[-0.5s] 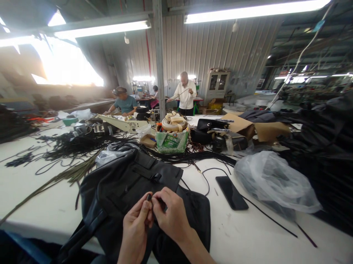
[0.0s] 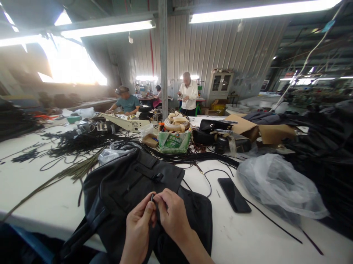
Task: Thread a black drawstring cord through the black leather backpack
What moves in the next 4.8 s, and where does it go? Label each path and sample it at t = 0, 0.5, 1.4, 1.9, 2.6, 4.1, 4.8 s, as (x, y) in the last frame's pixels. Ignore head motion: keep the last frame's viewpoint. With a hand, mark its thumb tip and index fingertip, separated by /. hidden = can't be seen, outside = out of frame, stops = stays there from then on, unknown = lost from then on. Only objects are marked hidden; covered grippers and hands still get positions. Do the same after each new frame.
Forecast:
black drawstring cord: (156, 203) (160, 206) (157, 206) (157, 209) (156, 216) (152, 213) (152, 215)
small black cord stopper: (152, 198) (150, 198) (152, 202) (152, 202) (148, 203) (148, 206) (149, 208)
left hand: (153, 202)/(154, 194) (151, 200)/(153, 194) (149, 204)/(154, 199) (150, 205)/(155, 200) (146, 207)/(151, 203) (148, 210)/(150, 205) (150, 213)/(150, 205)
right hand: (158, 196)/(157, 206) (159, 213)/(161, 210) (159, 209)/(154, 209) (160, 209)/(154, 206) (156, 211)/(150, 214) (155, 211)/(151, 216) (156, 211)/(151, 221)

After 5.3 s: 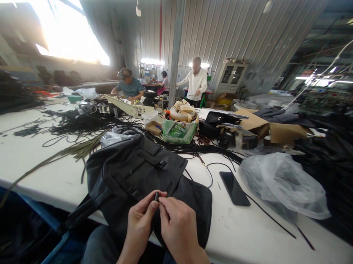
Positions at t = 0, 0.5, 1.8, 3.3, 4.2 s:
black drawstring cord: (158, 207) (157, 207) hidden (141, 175) (146, 180)
small black cord stopper: (157, 197) (155, 198) hidden (156, 182) (162, 189)
left hand: (157, 201)/(158, 192) (142, 200)/(149, 191) unknown
right hand: (164, 203)/(157, 204) (164, 205)/(155, 204) (131, 193)/(132, 168) (152, 183)/(153, 178) (159, 188)/(159, 184)

